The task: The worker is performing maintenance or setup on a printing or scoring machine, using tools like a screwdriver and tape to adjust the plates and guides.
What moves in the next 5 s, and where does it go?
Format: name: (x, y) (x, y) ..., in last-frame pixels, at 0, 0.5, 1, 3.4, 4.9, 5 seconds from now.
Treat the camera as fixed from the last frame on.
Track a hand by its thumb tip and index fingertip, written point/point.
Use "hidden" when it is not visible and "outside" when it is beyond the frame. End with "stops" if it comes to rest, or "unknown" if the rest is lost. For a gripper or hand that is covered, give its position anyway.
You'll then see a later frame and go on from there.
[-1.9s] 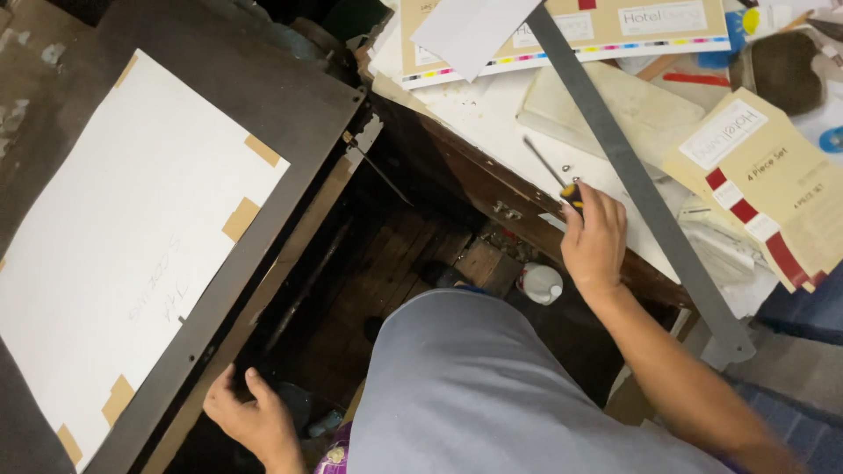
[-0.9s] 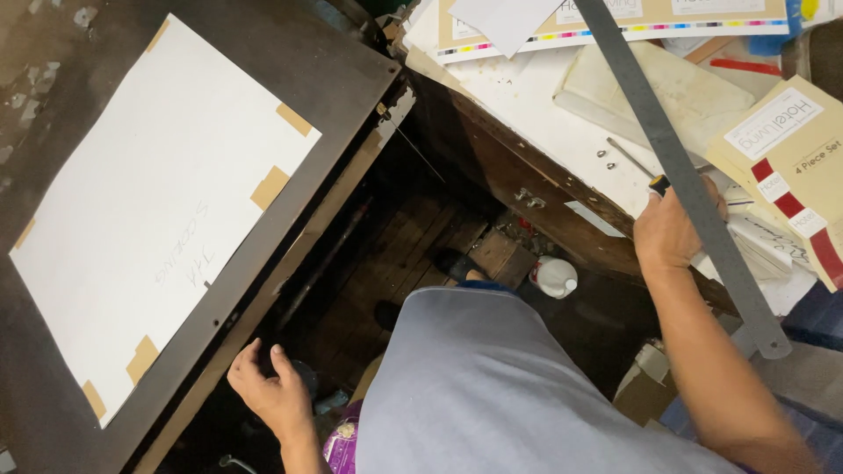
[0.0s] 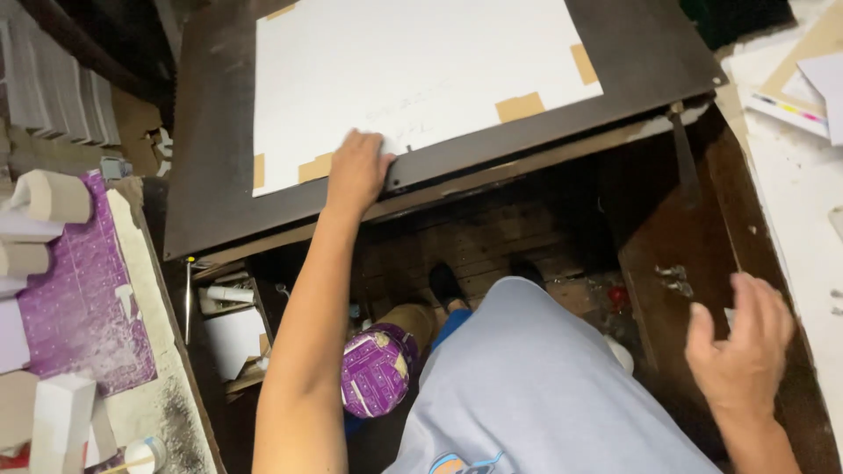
large white sheet with brown tape tabs: (415, 72) (409, 87) (408, 90) (636, 298) (433, 210) (437, 199)
left hand: (389, 155)/(373, 135) (390, 172)/(386, 167) (390, 173)/(387, 170) (423, 227)/(431, 203) (317, 247)/(321, 222) (323, 239)/(326, 218)
right hand: (701, 310)/(739, 288) (523, 168)/(521, 156) (491, 130)/(486, 155) outside/(751, 448) (501, 191)/(497, 196) (507, 189)/(504, 195)

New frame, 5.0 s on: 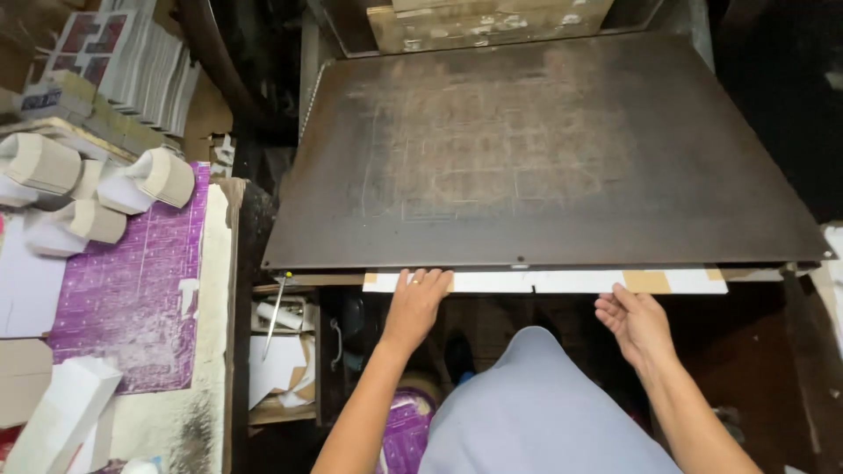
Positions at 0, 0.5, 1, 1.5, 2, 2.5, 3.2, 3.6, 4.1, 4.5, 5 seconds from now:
large white sheet with brown tape tabs: (543, 280) (556, 271) (554, 261) (545, 254) (549, 253) (551, 251) (550, 252) (548, 256) (544, 254) stops
left hand: (435, 297)/(447, 277) (461, 285)/(461, 271) (455, 266)/(449, 266) (452, 263)/(439, 265) (452, 262)/(437, 263) (452, 259)/(438, 261) (456, 256)/(443, 259) (447, 265)/(428, 256) stops
right hand: (621, 290)/(614, 295) (681, 274)/(671, 268) (679, 256)/(681, 260) (671, 247)/(676, 249) (666, 246)/(670, 250) (666, 247)/(673, 249) (667, 249)/(675, 250) (668, 252)/(670, 253) (670, 248)/(670, 248) (667, 249)/(668, 248) (682, 249)/(689, 250)

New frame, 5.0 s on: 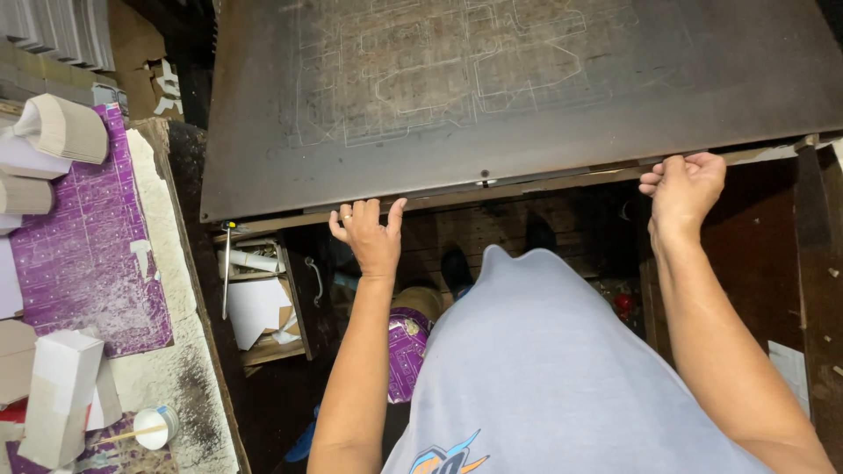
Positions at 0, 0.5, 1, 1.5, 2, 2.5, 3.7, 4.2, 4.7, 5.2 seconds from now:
left hand: (404, 203)/(383, 202) (403, 203)/(383, 206) (406, 204)/(378, 197) (407, 202)/(377, 199) (404, 204)/(375, 199) (403, 204)/(375, 202) (311, 212)/(306, 214) (311, 213)/(308, 214) (311, 221)/(304, 220) (319, 221)/(311, 221)
right hand: (673, 154)/(682, 154) (674, 153)/(685, 153) (693, 152)/(685, 151) (627, 164)/(626, 165) (701, 152)/(709, 144) (688, 150)/(690, 152) (695, 165)/(710, 163) (692, 166)/(707, 164) (688, 162)/(700, 158) (689, 163)/(702, 158)

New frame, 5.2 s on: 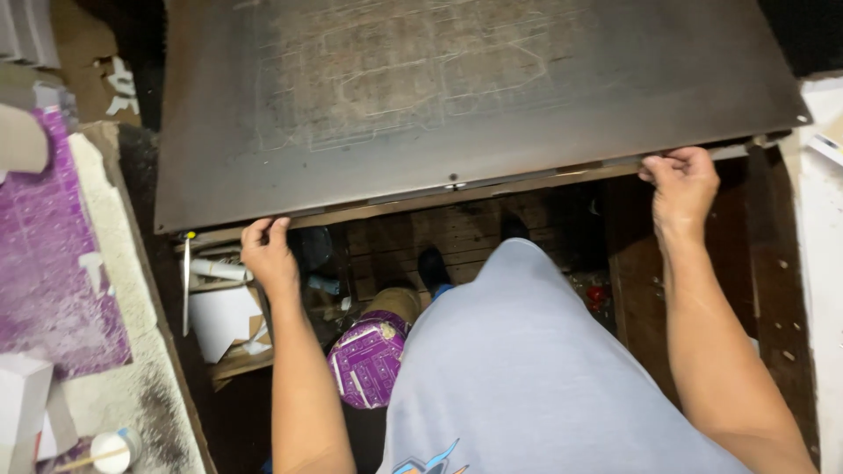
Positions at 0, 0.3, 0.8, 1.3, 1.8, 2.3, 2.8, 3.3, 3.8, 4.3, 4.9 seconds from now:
roll of brown paper tape: hidden hidden hidden hidden hidden hidden hidden hidden (283, 327) (270, 326) (250, 331)
left hand: (284, 218)/(276, 219) (284, 218)/(276, 220) (285, 217)/(275, 217) (294, 213)/(275, 207) (256, 300)/(242, 299) (249, 336)/(250, 334) (248, 333)/(245, 335) (253, 321)/(264, 316) (247, 328)/(245, 324) (244, 321)/(236, 333) (253, 323)/(231, 337)
right hand: (651, 156)/(663, 151) (651, 157)/(665, 154) (651, 157)/(662, 163) (669, 157)/(683, 149) (661, 187)/(649, 194) (606, 235)/(619, 221) (590, 247)/(598, 234) (602, 253)/(600, 251) (590, 239)/(594, 255) (591, 274)/(586, 253) (582, 259)/(583, 245)

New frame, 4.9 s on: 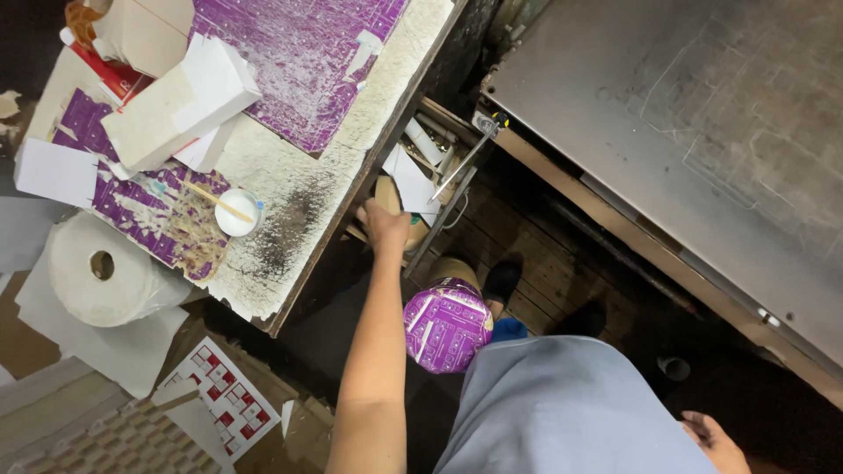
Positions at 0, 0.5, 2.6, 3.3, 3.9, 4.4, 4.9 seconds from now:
roll of brown paper tape: (398, 213) (394, 216) outside outside (695, 435) (386, 306) (252, 63)
left hand: (408, 211)/(376, 200) (393, 219)/(366, 214) unknown
right hand: (678, 426)/(682, 412) (682, 431)/(685, 417) outside outside outside outside/(712, 445) (648, 210)/(654, 186)

